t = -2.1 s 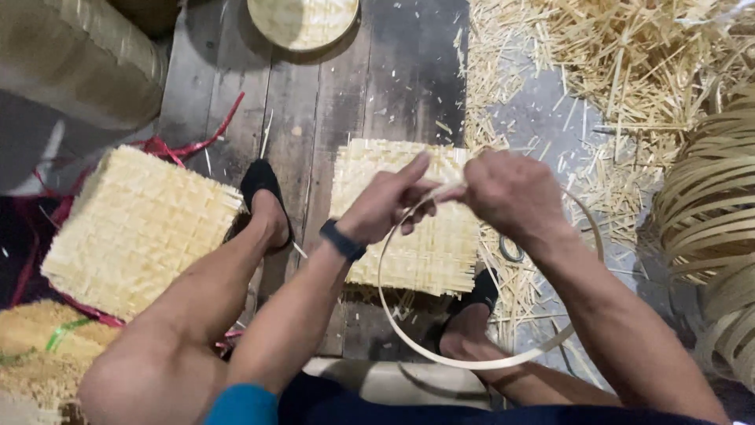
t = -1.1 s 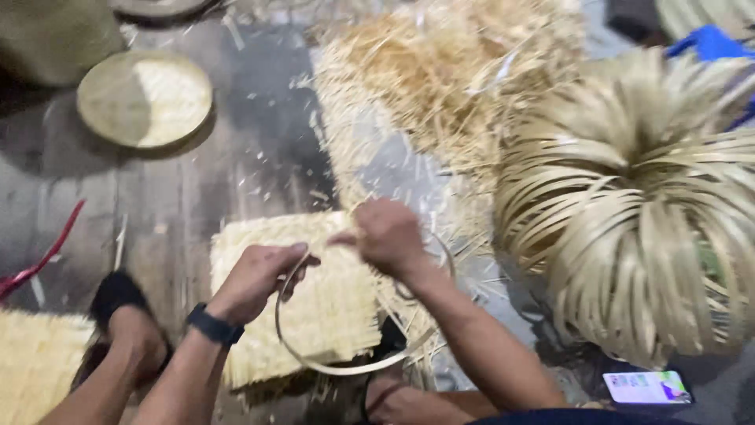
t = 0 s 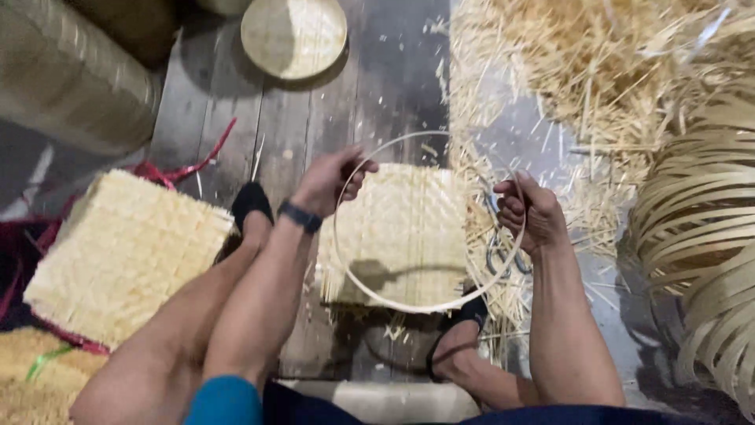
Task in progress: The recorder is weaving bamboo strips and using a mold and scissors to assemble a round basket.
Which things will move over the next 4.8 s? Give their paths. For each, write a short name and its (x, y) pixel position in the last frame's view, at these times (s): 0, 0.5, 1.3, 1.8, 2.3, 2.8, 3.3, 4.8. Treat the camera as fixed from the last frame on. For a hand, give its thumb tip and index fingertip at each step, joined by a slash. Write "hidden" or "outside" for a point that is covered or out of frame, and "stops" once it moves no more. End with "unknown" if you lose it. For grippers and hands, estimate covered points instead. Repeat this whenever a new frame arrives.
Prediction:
bamboo strip hoop: (429, 222) (431, 170) (406, 226) (407, 226) (405, 236) (417, 227) (416, 223) (393, 226)
woven bamboo mat: (395, 236) (395, 236) (395, 236) (395, 236) (395, 236) (415, 186) (416, 184) (393, 224)
left hand: (357, 147)/(366, 167) (330, 138)/(357, 153) (345, 225)/(339, 217) (345, 227)/(341, 221) (343, 234)/(340, 228) (408, 168)/(407, 160) (409, 159)/(404, 167) (320, 198)/(316, 198)
right hand: (528, 170)/(505, 189) (528, 167)/(503, 177) (464, 226)/(469, 222) (466, 225)/(471, 224) (465, 233)/(468, 234) (379, 275)/(387, 234) (421, 156)/(424, 144) (539, 200)/(550, 205)

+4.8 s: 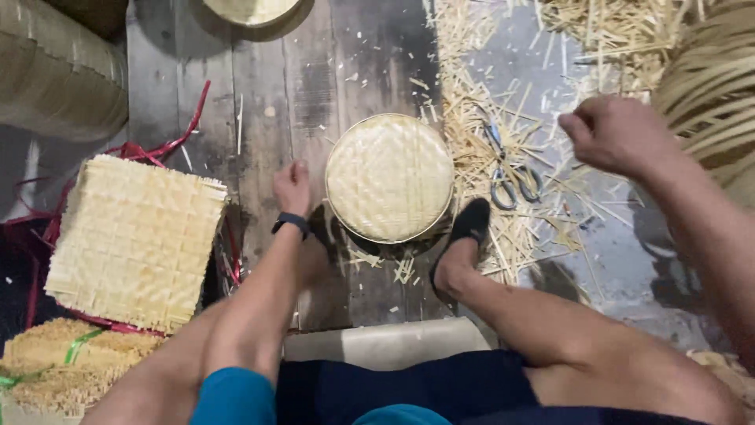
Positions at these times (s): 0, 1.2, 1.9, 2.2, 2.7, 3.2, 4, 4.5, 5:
bamboo strip hoop: (389, 179) (420, 164) (409, 157) (406, 163) (409, 161) (402, 168) (397, 169) (402, 176) (402, 177)
woven bamboo mat: (389, 177) (420, 162) (411, 157) (408, 162) (411, 163) (404, 172) (397, 170) (400, 177) (400, 177)
round wooden mold: hidden (422, 165) (406, 158) (406, 162) (407, 158) (403, 165) (399, 167) (403, 174) (402, 176)
large metal scissors: (505, 165) (530, 152) (481, 154) (484, 148) (478, 137) (486, 153) (481, 152) (470, 147) (469, 147)
left hand: (302, 164)/(299, 163) (405, 145)/(362, 138) (447, 173)/(422, 127) (445, 177)/(424, 129) (439, 191)/(434, 140) (419, 205)/(435, 160) (440, 197)/(414, 157) (418, 216)/(421, 175) (398, 215)/(421, 187)
right hand: (555, 128)/(569, 131) (533, 178)/(557, 156) (487, 166)/(508, 152) (487, 162)/(508, 151) (482, 153)/(508, 142) (492, 157)/(505, 157) (486, 158)/(496, 152) (477, 157)/(499, 148) (479, 162)/(498, 144)

